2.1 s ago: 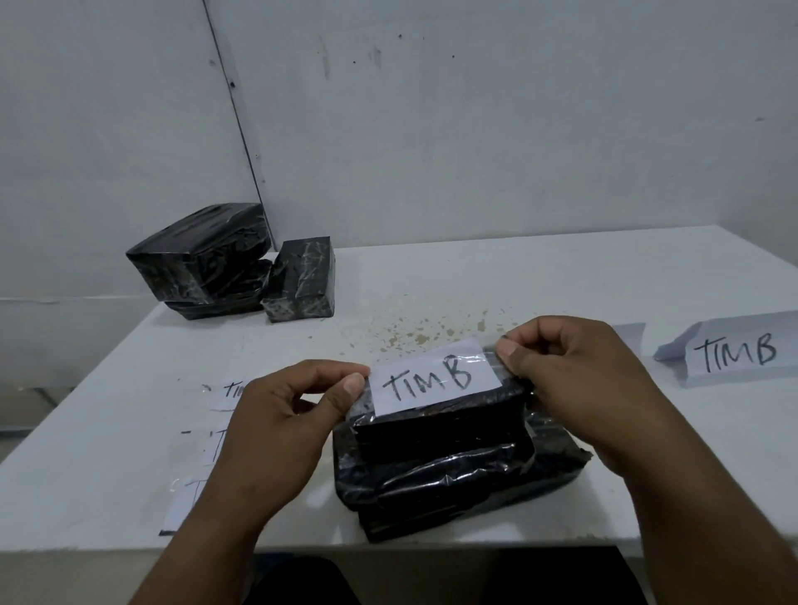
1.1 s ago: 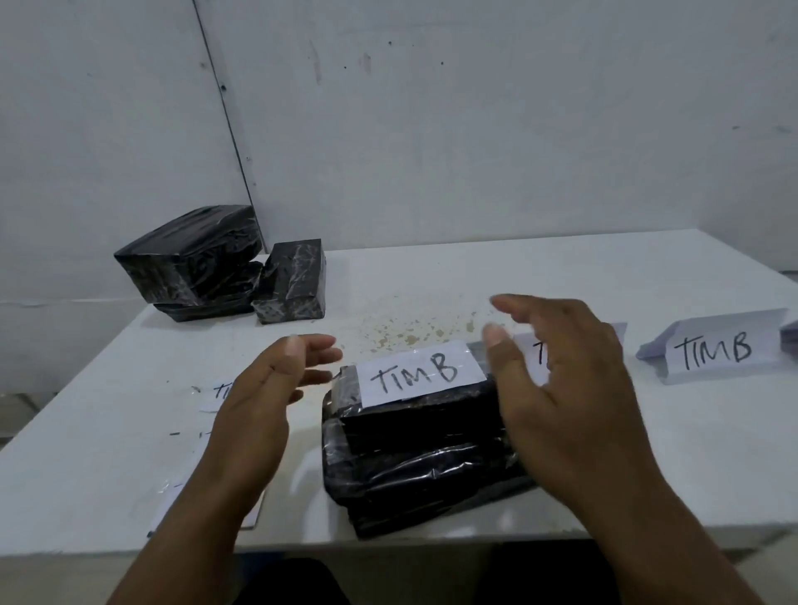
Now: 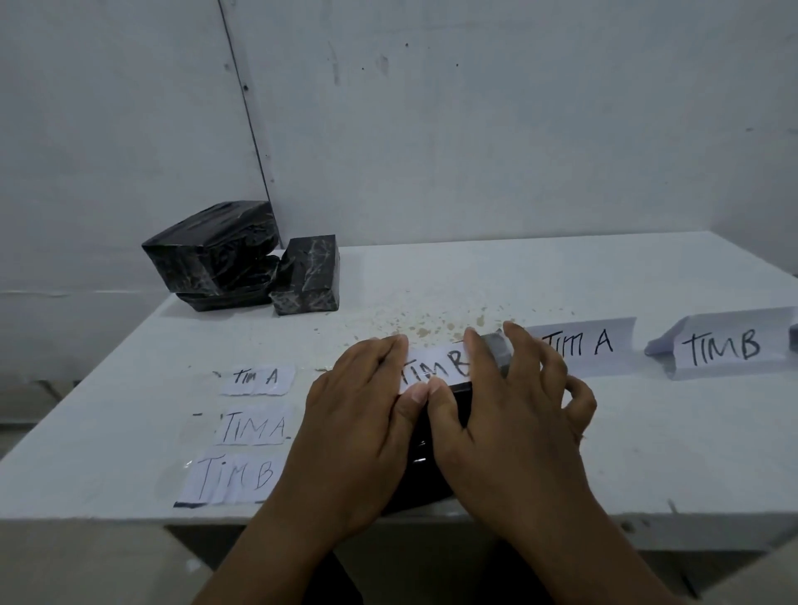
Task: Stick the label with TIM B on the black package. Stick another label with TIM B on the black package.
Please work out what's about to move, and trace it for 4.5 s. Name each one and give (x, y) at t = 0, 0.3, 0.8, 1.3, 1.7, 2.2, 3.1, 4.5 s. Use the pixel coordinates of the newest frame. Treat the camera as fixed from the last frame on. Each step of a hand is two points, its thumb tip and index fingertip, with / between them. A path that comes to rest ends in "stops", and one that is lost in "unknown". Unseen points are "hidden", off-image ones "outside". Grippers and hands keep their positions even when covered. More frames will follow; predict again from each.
TIM B label in bold marker: (436, 364) (433, 365) (435, 365) (437, 364) (437, 364) (411, 323) (369, 300) (369, 300)
stack of black wrapped packages: (421, 447) (421, 447) (421, 447) (441, 445) (439, 434) (411, 382) (396, 360) (396, 360)
TIM B label in thin pen: (232, 479) (232, 479) (232, 479) (232, 479) (232, 479) (232, 479) (232, 479) (201, 468)
left hand: (414, 386)/(403, 329) (416, 381)/(384, 317) (417, 381)/(354, 325) (424, 389)/(353, 336) (470, 472)/(362, 350) (427, 425)/(344, 311) (212, 419)/(207, 429) (179, 435)/(162, 424)
right hand: (445, 373)/(470, 320) (436, 374)/(481, 318) (434, 375)/(473, 325) (437, 375)/(507, 311) (454, 373)/(495, 308) (424, 325)/(472, 281) (289, 397)/(277, 384) (268, 445)/(268, 460)

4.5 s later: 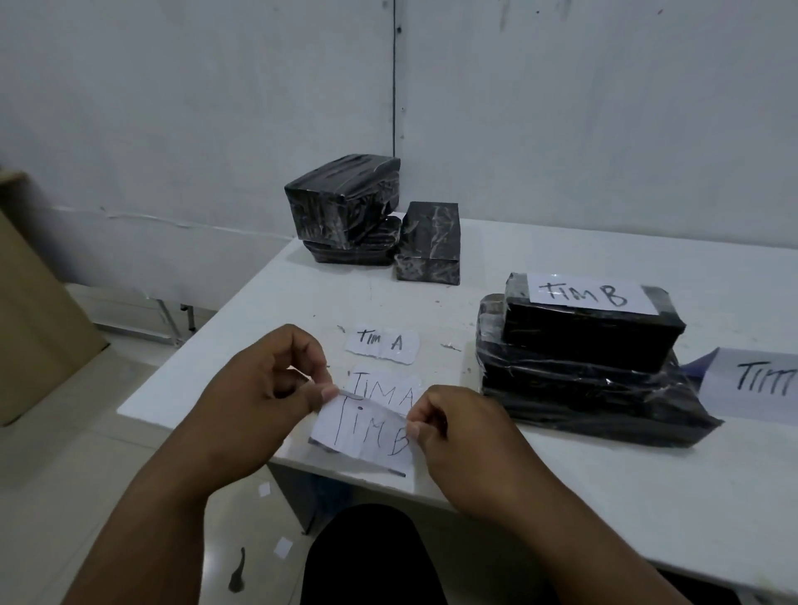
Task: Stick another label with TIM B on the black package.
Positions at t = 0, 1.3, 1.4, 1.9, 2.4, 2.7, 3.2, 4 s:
TIM B label in thin pen: (365, 432) (491, 206) (492, 209) (504, 203) (499, 137) (496, 187) (582, 344) (590, 417)
flat black wrapped box: (429, 242) (431, 241) (432, 240) (434, 239) (373, 206) (366, 287) (556, 495) (615, 495)
left hand: (332, 388)/(321, 374) (470, 264)/(427, 238) (470, 262)/(427, 237) (461, 257)/(415, 236) (382, 233)/(324, 175) (332, 374)/(281, 230) outside/(441, 412) (555, 578)/(537, 387)
right hand: (413, 419)/(413, 434) (532, 212)/(526, 209) (534, 213)/(528, 210) (542, 209)/(538, 208) (559, 147)/(555, 140) (586, 172)/(582, 153) (688, 330)/(693, 299) (667, 413)/(668, 387)

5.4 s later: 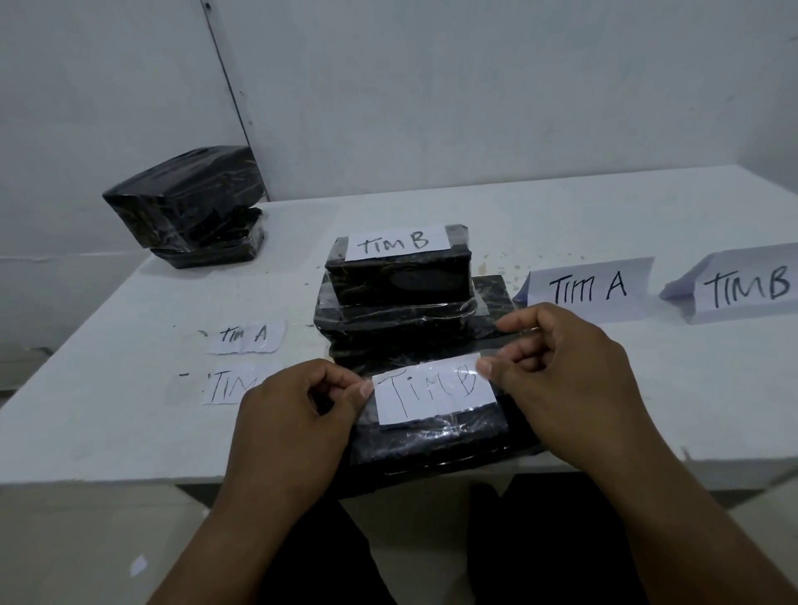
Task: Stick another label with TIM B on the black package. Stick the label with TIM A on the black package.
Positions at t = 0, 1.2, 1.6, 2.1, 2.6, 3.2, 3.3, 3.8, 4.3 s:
left hand: (365, 380)/(362, 393) (357, 386)/(317, 380) (399, 428)/(409, 385) (418, 453)/(411, 381) (412, 447)/(411, 377) (403, 437)/(410, 379) (397, 441)/(390, 385) (189, 378)/(192, 382) (201, 362)/(205, 341)
right hand: (479, 361)/(498, 331) (475, 371)/(492, 344) (448, 407)/(443, 360) (443, 421)/(474, 352) (446, 435)/(488, 346) (440, 420)/(469, 353) (441, 419)/(479, 349) (288, 395)/(295, 327) (245, 375)/(254, 355)

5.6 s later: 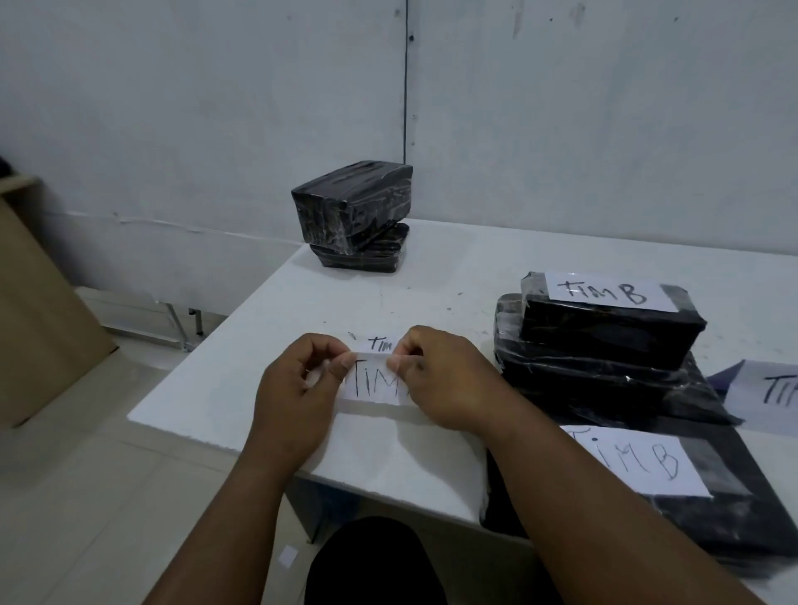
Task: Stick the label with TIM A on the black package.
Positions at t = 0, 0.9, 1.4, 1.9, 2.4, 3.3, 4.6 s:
large TIM A label in thin pen: (374, 379) (399, 209) (441, 196) (510, 172) (653, 312) (692, 368) (677, 385)
large black wrapped box: (353, 205) (357, 193) (345, 192) (337, 285) (599, 441) (638, 430) (638, 430)
left hand: (347, 356)/(347, 360) (359, 212)/(308, 166) (348, 215)/(317, 175) (257, 353)/(238, 247) (511, 538)/(511, 389) (605, 332)/(586, 341) (619, 354)/(597, 348)
right hand: (390, 357)/(399, 370) (448, 225)/(438, 218) (500, 200)/(498, 182) (623, 163)/(619, 130) outside outside (782, 361)/outside

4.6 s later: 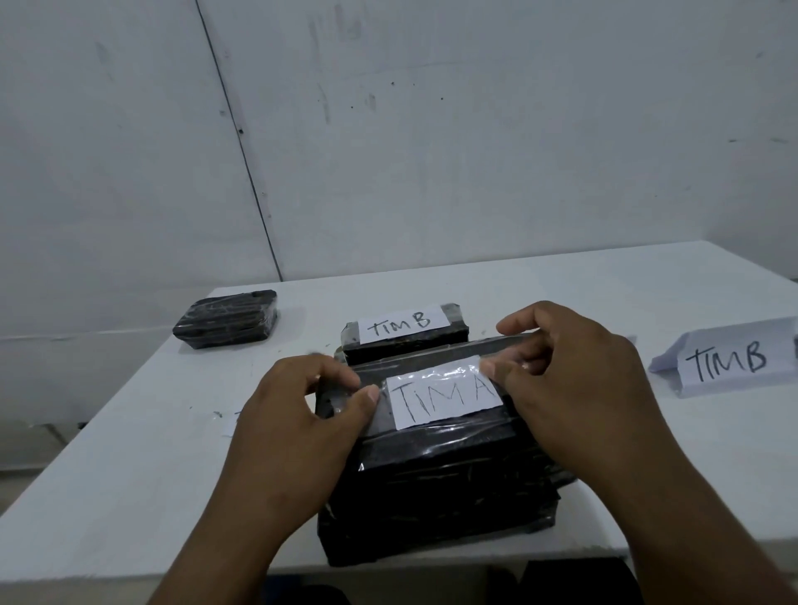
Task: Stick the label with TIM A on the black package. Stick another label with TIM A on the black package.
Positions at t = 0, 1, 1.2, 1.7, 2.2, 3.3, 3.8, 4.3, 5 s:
small TIM A label: (248, 419) (248, 419) (248, 419) (248, 419) (248, 419) (235, 417) (248, 417) (232, 392) (234, 346)
left hand: (373, 385)/(356, 384) (388, 475)/(393, 379) (447, 519)/(428, 384) (430, 525)/(398, 376) (233, 456)/(216, 404) (243, 403)/(246, 397) (241, 398)/(242, 407) (206, 383)/(204, 390) (221, 376)/(220, 322)
right hand: (483, 360)/(496, 335) (433, 414)/(468, 362) (434, 422)/(439, 355) (434, 424)/(493, 340) (386, 420)/(489, 299) (231, 444)/(253, 395) (238, 446)/(265, 397) (242, 371)/(287, 353) (265, 358)/(268, 338)

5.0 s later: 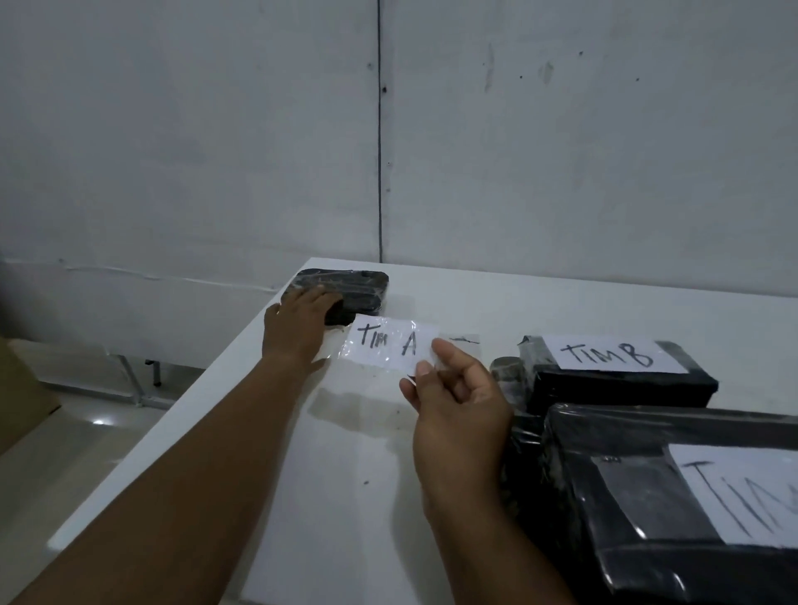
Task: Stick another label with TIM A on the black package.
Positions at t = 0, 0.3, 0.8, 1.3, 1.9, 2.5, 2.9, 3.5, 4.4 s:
small TIM A label: (389, 343) (382, 343) (360, 353) (327, 369) (320, 379) (322, 384) (324, 386) (322, 386) (332, 392)
small rounded black package: (340, 294) (347, 304) (333, 417) (314, 420) stops
left hand: (326, 359)/(334, 299) (341, 341)/(340, 319) (340, 458)/(327, 406) (250, 359)/(260, 379) (250, 366)/(256, 388) (256, 370)/(261, 388) (265, 375)/(264, 376) (255, 369)/(265, 392) (330, 409)/(334, 369)
right hand: (422, 366)/(433, 343) (416, 367)/(453, 341) (396, 372)/(413, 348) (375, 379)/(381, 356) (375, 390)/(381, 367) (377, 395)/(385, 370) (363, 402)/(384, 366) (365, 407)/(398, 392) (350, 416)/(373, 368)

